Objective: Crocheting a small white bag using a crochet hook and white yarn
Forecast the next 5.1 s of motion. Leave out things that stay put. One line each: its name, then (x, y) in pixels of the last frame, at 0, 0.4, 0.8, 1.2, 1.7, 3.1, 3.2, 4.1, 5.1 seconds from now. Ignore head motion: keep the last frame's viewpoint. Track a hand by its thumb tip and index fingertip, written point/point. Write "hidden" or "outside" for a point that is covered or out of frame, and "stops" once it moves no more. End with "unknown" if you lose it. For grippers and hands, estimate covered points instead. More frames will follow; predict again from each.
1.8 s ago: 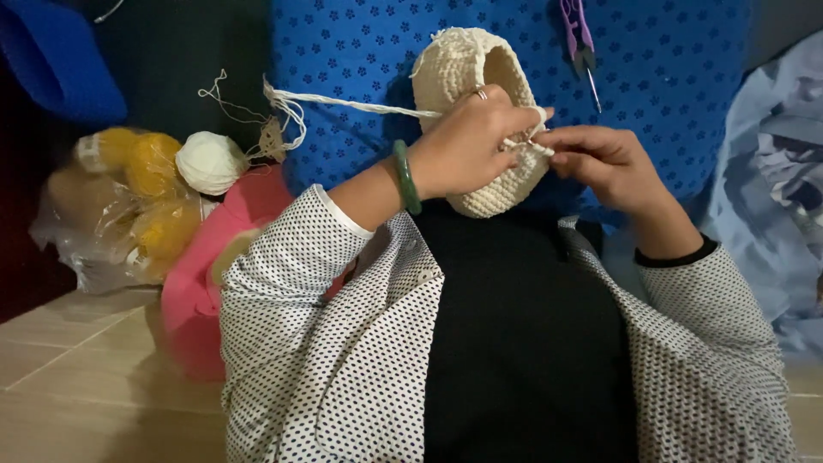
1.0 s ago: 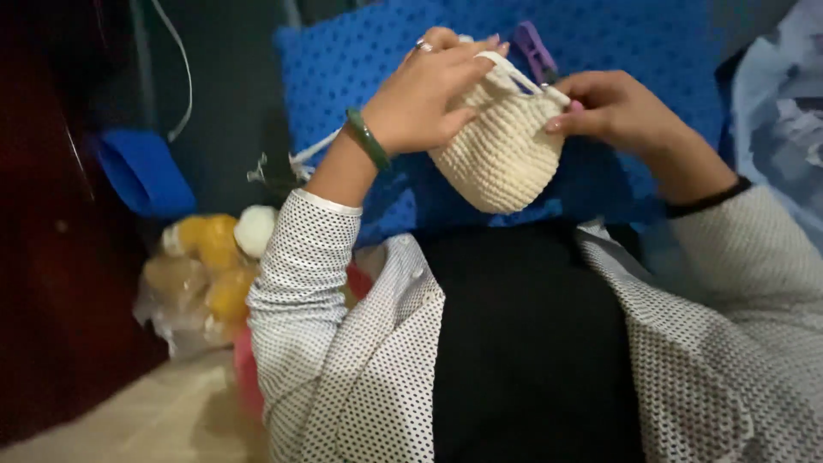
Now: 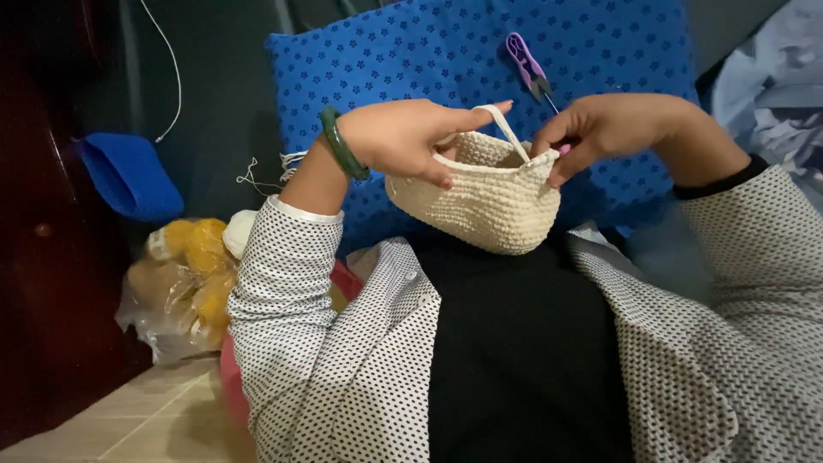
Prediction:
cream crocheted bag: (478, 193) (479, 193) (477, 194) (462, 163) (452, 165) (429, 150) (430, 149) (456, 162) (454, 171)
pink-handled crochet hook: (563, 149) (564, 149) (562, 150) (529, 135) (526, 150) (506, 153) (506, 153) (498, 163) (499, 170)
left hand: (446, 190)/(506, 102) (447, 187)/(507, 105) (447, 190)/(506, 106) (445, 145)/(478, 61) (448, 123)/(432, 107) (485, 170)/(482, 151) (486, 169)/(480, 149) (464, 183)/(485, 151) (469, 176)/(469, 177)
right hand: (556, 187)/(539, 182) (557, 186)/(539, 181) (557, 186)/(537, 182) (512, 162)/(503, 148) (518, 171)/(497, 154) (519, 154)/(498, 140) (518, 153)/(497, 134) (533, 175)/(506, 160) (543, 171)/(492, 163)

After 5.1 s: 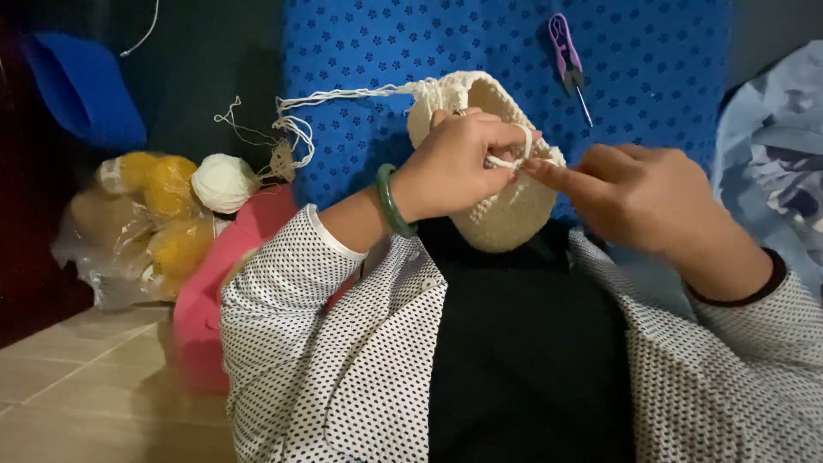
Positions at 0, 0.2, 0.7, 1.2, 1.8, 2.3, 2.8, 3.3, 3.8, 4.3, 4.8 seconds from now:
cream crocheted bag: (490, 161) (489, 154) (485, 125) (484, 130) (489, 132) (487, 132) (486, 134) (483, 144) (485, 141) (488, 100) (496, 107)
pink-handled crochet hook: (538, 168) (567, 171) (550, 161) (536, 153) hidden hidden hidden (524, 166) hidden hidden hidden
left hand: (504, 169)/(505, 170) (507, 165)/(526, 158) (534, 144)/(531, 130) (522, 150)/(523, 126) (518, 145)/(530, 144) (513, 142)/(527, 142) (519, 148)/(523, 143) (491, 170)/(501, 162) (500, 168)/(513, 158) (526, 132)/(524, 115) (511, 140)/(517, 117)
right hand: (584, 178)/(534, 160) (572, 176)/(538, 152) (544, 151)/(536, 147) (540, 155)/(539, 139) (588, 160)/(561, 140) (571, 166)/(566, 152) (572, 164)/(551, 136) (552, 184)/(524, 163) (575, 177)/(532, 154) (546, 130)/(542, 131) (544, 151)/(533, 130)

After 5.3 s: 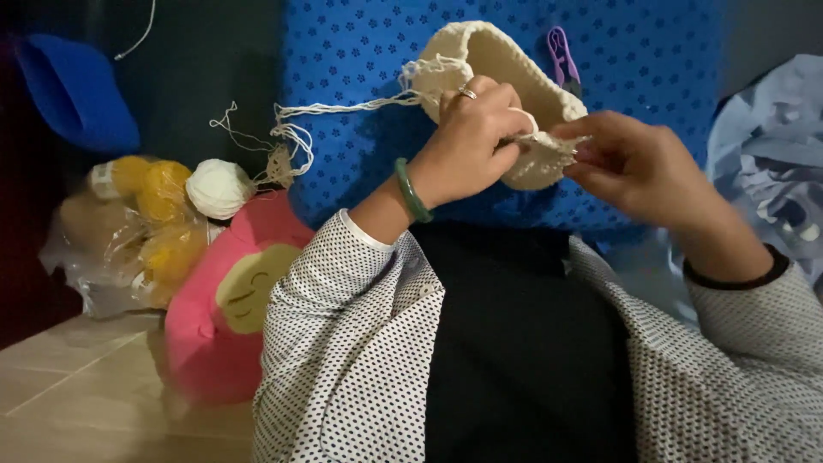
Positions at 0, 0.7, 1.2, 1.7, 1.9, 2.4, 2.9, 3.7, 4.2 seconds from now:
cream crocheted bag: (499, 103) (509, 107) (500, 119) (493, 120) (493, 119) (487, 93) (499, 93) (485, 116) (483, 117)
pink-handled crochet hook: (577, 150) (539, 116) (524, 124) (525, 129) (578, 144) (552, 137) (527, 131) (543, 127) (552, 124)
left hand: (517, 143)/(524, 143) (525, 137)/(530, 122) (505, 137)/(508, 131) (493, 132)/(518, 114) (500, 135)/(523, 118) (506, 114)/(509, 86) (516, 132)/(508, 95) (502, 134)/(508, 133) (511, 130)/(505, 106)
right hand: (572, 174)/(561, 138) (567, 141)/(546, 111) (557, 153)/(528, 124) (573, 136)/(534, 119) (572, 138)/(537, 122) (526, 128)/(532, 92) (536, 129)/(533, 111) (560, 145)/(511, 121) (557, 135)/(538, 107)

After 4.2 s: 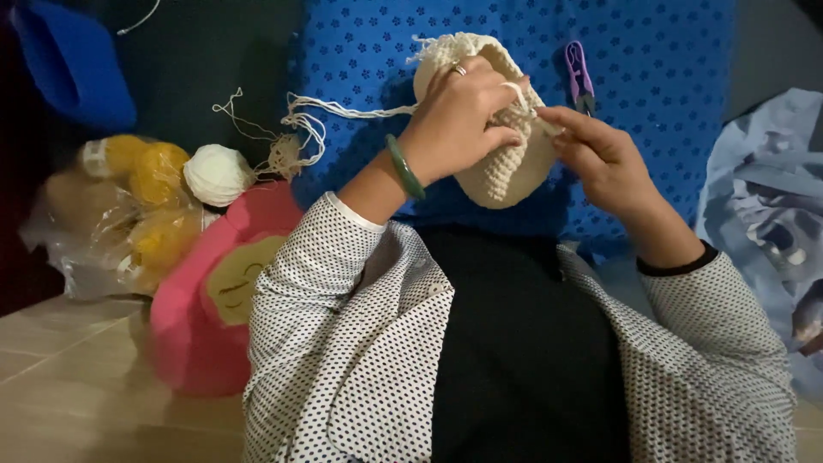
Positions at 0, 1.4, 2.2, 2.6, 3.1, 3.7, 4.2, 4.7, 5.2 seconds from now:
cream crocheted bag: (489, 121) (483, 135) (487, 143) (486, 141) (489, 137) (481, 123) (493, 112) (490, 108) (488, 136)
pink-handled crochet hook: (556, 132) (547, 152) (524, 133) (531, 136) hidden hidden (560, 149) (552, 149) (564, 151)
left hand: (517, 135)/(512, 111) (508, 153)/(512, 149) (470, 136)/(491, 115) (488, 137)/(498, 122) (493, 130)/(496, 131) (508, 137)/(511, 127) (523, 140)/(512, 137) (534, 139)/(539, 117) (506, 141)/(507, 139)
right hand: (560, 143)/(543, 115) (539, 158)/(528, 126) (542, 150)/(523, 130) (546, 150)/(529, 129) (542, 144)/(523, 118) (542, 146)/(527, 113) (549, 150)/(590, 121) (556, 149)/(584, 118) (556, 149)/(563, 145)

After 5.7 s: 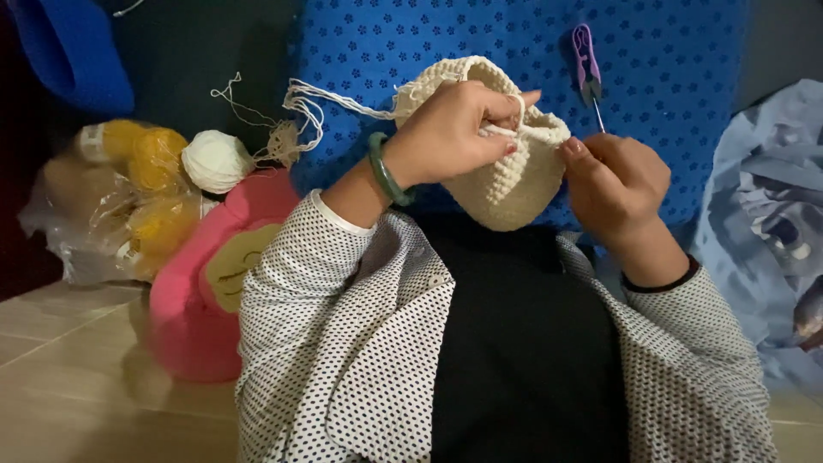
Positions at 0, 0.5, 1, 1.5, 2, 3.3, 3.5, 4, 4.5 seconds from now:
cream crocheted bag: (489, 143) (488, 147) (490, 155) (488, 153) (486, 147) (492, 159) (498, 149) (485, 161) (485, 139)
pink-handled crochet hook: (570, 145) (571, 153) (571, 159) (569, 166) (557, 161) (573, 168) (571, 165) (554, 164) (544, 161)
left hand: (506, 148)/(495, 145) (505, 148)/(517, 142) (501, 159)/(488, 153) (500, 160)/(526, 145) (509, 149)/(526, 145) (520, 163)/(531, 154) (513, 160)/(517, 160) (514, 161)/(515, 159) (516, 169)/(525, 141)
right hand: (567, 139)/(568, 142) (566, 152)/(576, 162) (573, 151)/(580, 168) (570, 180)/(574, 169) (558, 162)/(565, 133) (572, 168)/(586, 137) (562, 173)/(574, 126) (556, 169)/(541, 137) (548, 175)/(534, 143)

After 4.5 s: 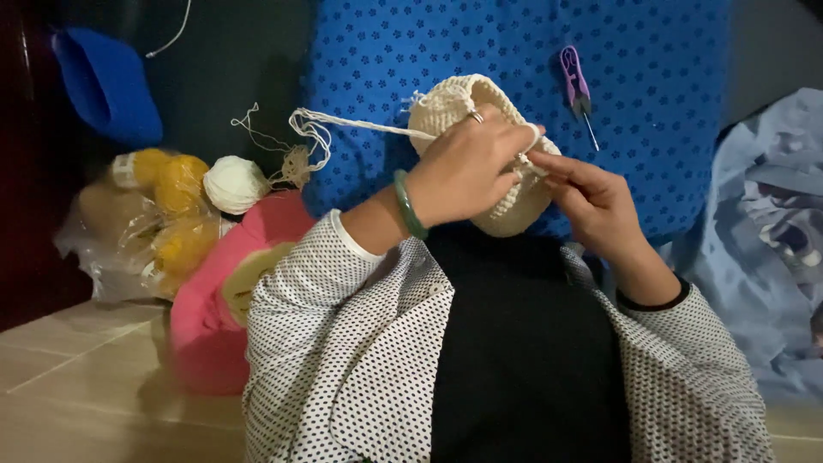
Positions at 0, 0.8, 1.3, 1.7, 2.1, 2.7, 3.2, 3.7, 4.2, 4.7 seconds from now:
cream crocheted bag: (482, 152) (486, 153) (486, 160) (486, 164) (487, 166) (490, 169) (490, 171) (492, 171) (489, 166) (483, 152)
pink-handled crochet hook: (540, 171) (555, 167) (561, 172) (569, 177) (573, 183) (580, 190) (578, 196) (565, 192) (547, 171) (553, 176)
left hand: (513, 180)/(520, 152) (522, 176)/(545, 115) (520, 186)/(549, 124) (520, 191)/(548, 130) (513, 187)/(549, 142) (517, 194)/(554, 158) (518, 198)/(554, 162) (523, 197)/(542, 167) (529, 185)/(541, 149) (536, 178)/(552, 143)
right hand: (545, 184)/(529, 154) (545, 177)/(560, 163) (549, 176)/(563, 185) (563, 174)/(569, 183) (570, 171)/(587, 198) (577, 189)/(598, 204) (578, 209)/(585, 198) (562, 191)/(580, 181) (558, 187)/(540, 161) (552, 181)/(545, 157)

